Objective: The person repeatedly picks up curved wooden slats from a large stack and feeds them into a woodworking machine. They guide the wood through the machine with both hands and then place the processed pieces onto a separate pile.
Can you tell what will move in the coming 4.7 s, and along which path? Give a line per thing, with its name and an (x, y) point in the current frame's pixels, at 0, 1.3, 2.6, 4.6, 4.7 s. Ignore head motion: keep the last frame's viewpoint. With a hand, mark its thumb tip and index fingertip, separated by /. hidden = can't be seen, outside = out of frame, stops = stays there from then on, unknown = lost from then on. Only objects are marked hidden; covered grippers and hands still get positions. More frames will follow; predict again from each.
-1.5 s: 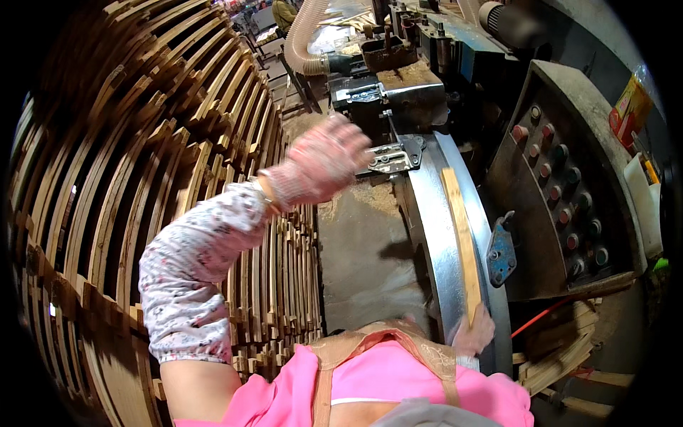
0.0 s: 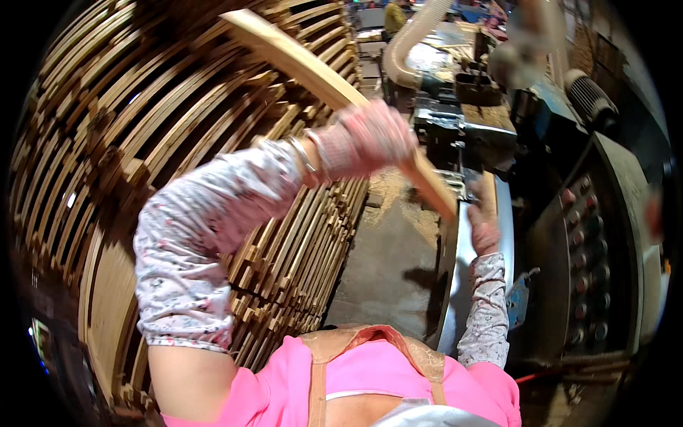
curved wooden slat: (341, 98) (484, 255) hidden hidden hidden
curved wooden slat: hidden hidden hidden (478, 264) (478, 279)
left hand: (398, 138)/(390, 128) (194, 83)/(190, 83) (412, 223)/(432, 201) (453, 184)/(475, 177) (436, 153)/(458, 140)
right hand: (463, 210)/(478, 183) (463, 331)/(480, 319) (462, 343)/(480, 330) (453, 326)/(476, 310) (455, 339)/(477, 326)

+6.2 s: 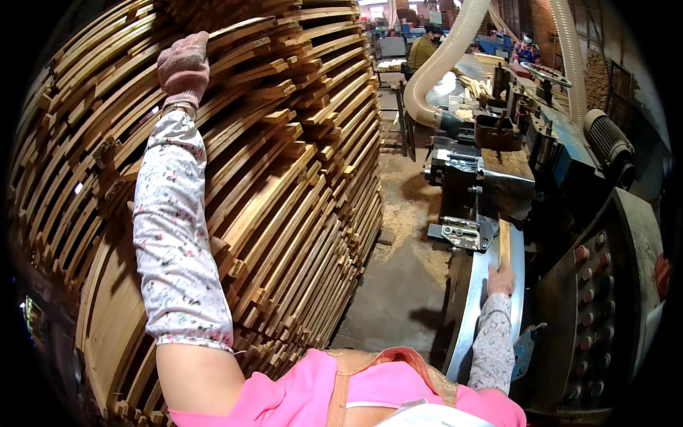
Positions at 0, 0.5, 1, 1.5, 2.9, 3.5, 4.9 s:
curved wooden slat: (504, 248) (501, 228) hidden hidden hidden hidden hidden
curved wooden slat: (224, 34) (445, 159) (516, 253) (496, 299) hidden hidden hidden
curved wooden slat: hidden hidden hidden hidden (494, 310) (494, 284) hidden
left hand: (201, 53)/(203, 37) (445, 236)/(470, 235) (381, 140)/(396, 109) (188, 94)/(182, 91) (397, 188)/(417, 162) (207, 112)/(201, 105) (411, 240)/(433, 212)
right hand: (492, 266)/(503, 255) (454, 293)/(473, 263) (490, 321)/(507, 311) (473, 369)/(490, 357) (466, 378)/(486, 367) (474, 353)/(491, 340) (465, 384)/(484, 375)

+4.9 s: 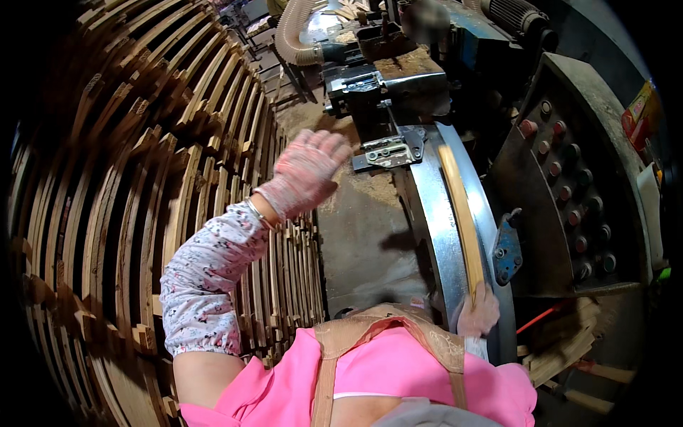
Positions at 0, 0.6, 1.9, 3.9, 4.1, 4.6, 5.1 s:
curved wooden slat: (463, 219) (450, 189) (436, 130) hidden hidden hidden hidden
curved wooden slat: hidden hidden hidden (190, 243) (275, 198) (464, 194) (433, 123)
left hand: (339, 186)/(348, 145) (144, 144)/(127, 126) (425, 256)/(441, 237) (235, 187)/(237, 198) (379, 226)/(371, 223) (381, 242)/(397, 211) unknown
right hand: (469, 296)/(483, 281) (461, 255)/(472, 238) (465, 318)/(487, 302) (426, 162)/(424, 129) (409, 258)/(391, 208) (470, 272)/(488, 254) (449, 187)/(460, 169)

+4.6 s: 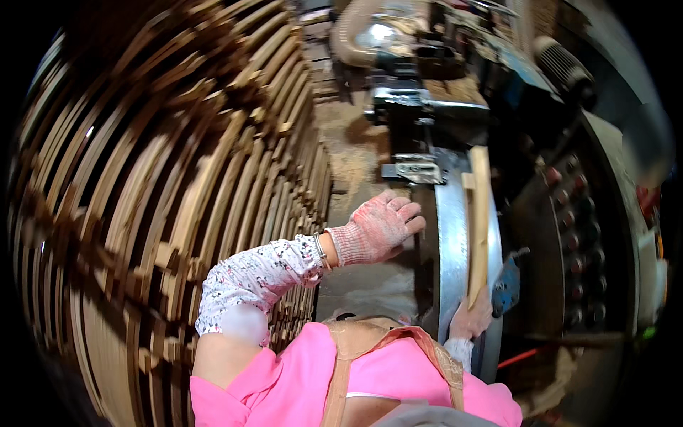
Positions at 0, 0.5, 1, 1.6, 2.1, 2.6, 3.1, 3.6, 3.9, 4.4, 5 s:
curved wooden slat: (480, 226) (467, 153) (476, 220) hidden hidden hidden hidden hidden hidden hidden hidden
curved wooden slat: hidden hidden (49, 146) (159, 22) (460, 259) (485, 146) (472, 224) (468, 178) hidden hidden hidden
curved wooden slat: hidden hidden hidden hidden hidden hidden (71, 128) (57, 87) (227, 35) (467, 267) (470, 162)
right hand: (467, 301)/(488, 287) (467, 216)/(481, 202) (477, 282)/(488, 268) (416, 133)/(456, 84) (449, 334)/(473, 318) (481, 209)/(494, 200) (467, 313)/(481, 300) (468, 208)/(477, 198) (402, 140)/(429, 82) (457, 314)/(482, 292) (480, 212)/(494, 204)

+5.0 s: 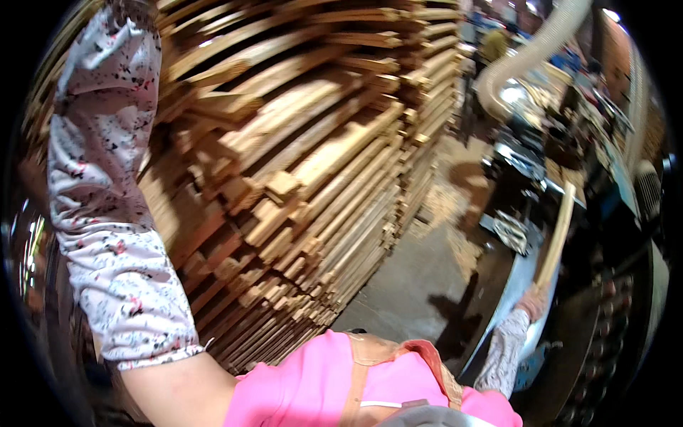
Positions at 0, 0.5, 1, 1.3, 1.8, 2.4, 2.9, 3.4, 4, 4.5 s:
curved wooden slat: (557, 237) (520, 305) (543, 292) (543, 292) hidden hidden hidden hidden hidden hidden
curved wooden slat: hidden (192, 42) (391, 121) (473, 157) (548, 280) (519, 315) (537, 272) (557, 266) hidden hidden
curved wooden slat: hidden hidden hidden hidden hidden hidden outside (483, 168) (549, 268) (522, 303)
left hand: outside (159, 61)/(169, 37) (398, 113)/(402, 104) (488, 213)/(490, 208) outside (239, 38)/(221, 23) (124, 37)/(152, 8) (448, 121)/(491, 127) outside (218, 50)/(207, 26)
right hand: (534, 289)/(548, 288) (491, 368)/(503, 360) (556, 244)/(550, 219) (465, 301)/(496, 261) (502, 348)/(525, 343) (479, 381)/(497, 372) (514, 312)/(523, 306) (497, 285)/(528, 255) (511, 333)/(529, 330) (486, 367)/(504, 360)

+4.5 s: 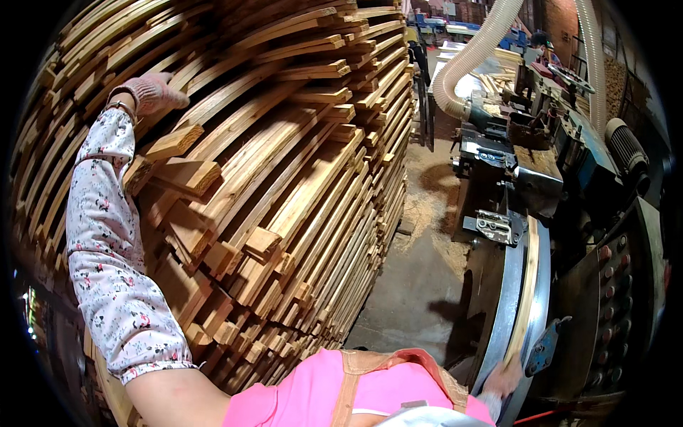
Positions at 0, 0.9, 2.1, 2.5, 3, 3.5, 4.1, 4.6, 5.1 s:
curved wooden slat: (192, 73) (460, 139) (525, 279) (533, 284) (550, 274) hidden hidden hidden hidden
curved wooden slat: hidden hidden hidden hidden (452, 6) (561, 215) (548, 217) (523, 317) (535, 255)
left hand: (183, 101)/(169, 76) (267, 81)/(346, 55) (271, 38)/(285, 9) outside (463, 344)/(468, 320) (576, 157)/(560, 171) (407, 20)/outside (216, 70)/(209, 69) (238, 52)/(232, 50)
right hand: (503, 362)/(519, 351) (508, 234)/(537, 200) (509, 342)/(524, 334) (514, 341)/(521, 338) (507, 236)/(550, 207) (509, 313)/(547, 302) (533, 273)/(552, 267) (496, 382)/(513, 374) (519, 299)/(527, 289)

